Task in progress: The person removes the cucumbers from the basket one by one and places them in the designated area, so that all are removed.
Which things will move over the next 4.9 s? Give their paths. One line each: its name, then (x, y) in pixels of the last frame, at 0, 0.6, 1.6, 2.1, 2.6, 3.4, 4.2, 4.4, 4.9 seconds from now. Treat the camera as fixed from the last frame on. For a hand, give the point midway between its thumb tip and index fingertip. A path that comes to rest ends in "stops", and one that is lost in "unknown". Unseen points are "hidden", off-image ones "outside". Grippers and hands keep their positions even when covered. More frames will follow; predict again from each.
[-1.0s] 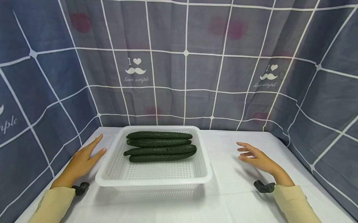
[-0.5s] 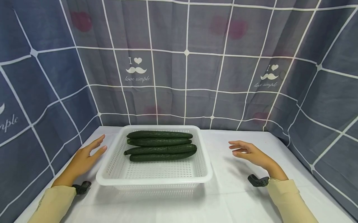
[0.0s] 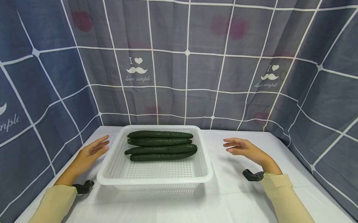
left hand: (104, 143) (107, 142) (112, 145) stops
right hand: (227, 147) (219, 144) (207, 132) (201, 125) (192, 123) (179, 124) (169, 124) (167, 125) (164, 131)

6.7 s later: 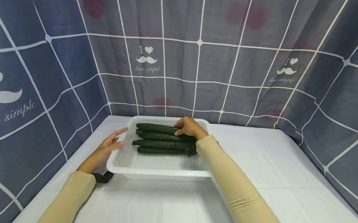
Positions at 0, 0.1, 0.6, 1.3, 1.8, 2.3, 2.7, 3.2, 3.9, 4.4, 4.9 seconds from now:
straight dark green cucumber: (167, 129) (167, 129) (167, 129) (169, 127) (171, 122) (178, 118) (185, 120) (193, 122) (204, 127) (214, 129) (220, 130)
right hand: (173, 131) (173, 131) (173, 130) (176, 127) (181, 122) (190, 119) (199, 120) (207, 123) (219, 128) (228, 130) (234, 132)

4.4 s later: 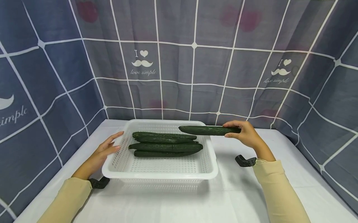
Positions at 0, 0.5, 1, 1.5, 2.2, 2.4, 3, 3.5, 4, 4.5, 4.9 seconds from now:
straight dark green cucumber: (210, 131) (217, 132) (223, 133) (230, 133) (238, 134) (237, 135) (231, 139) (226, 143) stops
right hand: (224, 132) (230, 133) (236, 134) (244, 134) (251, 135) (250, 136) (242, 140) (238, 143) stops

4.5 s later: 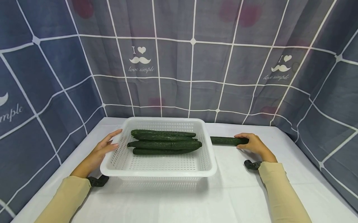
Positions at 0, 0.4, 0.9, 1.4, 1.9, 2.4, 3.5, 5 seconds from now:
right hand: (235, 143) (236, 141) (235, 137) (231, 136) (227, 137) (222, 137) (208, 132) (182, 123)

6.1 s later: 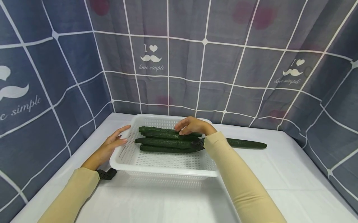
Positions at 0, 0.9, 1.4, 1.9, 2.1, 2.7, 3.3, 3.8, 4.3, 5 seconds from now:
long curved dark green cucumber: (171, 144) (171, 144) (171, 144) (171, 142) (171, 140) (171, 133) (173, 126) (173, 123) (182, 121) (195, 124)
right hand: (176, 132) (177, 140) (178, 147) (177, 143) (177, 140) (174, 131) (174, 126) (177, 122) (187, 121) (204, 123)

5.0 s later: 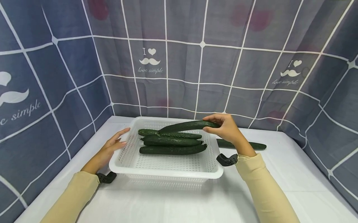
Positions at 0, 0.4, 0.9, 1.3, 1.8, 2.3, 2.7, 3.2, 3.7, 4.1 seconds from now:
long curved dark green cucumber: (194, 125) (200, 128) (211, 132) (217, 136) (225, 134) (235, 133) (245, 134) (249, 136) (248, 139) (246, 140)
right hand: (203, 125) (211, 128) (225, 134) (231, 136) (238, 135) (249, 133) (258, 134) (262, 137) (262, 139) (257, 140)

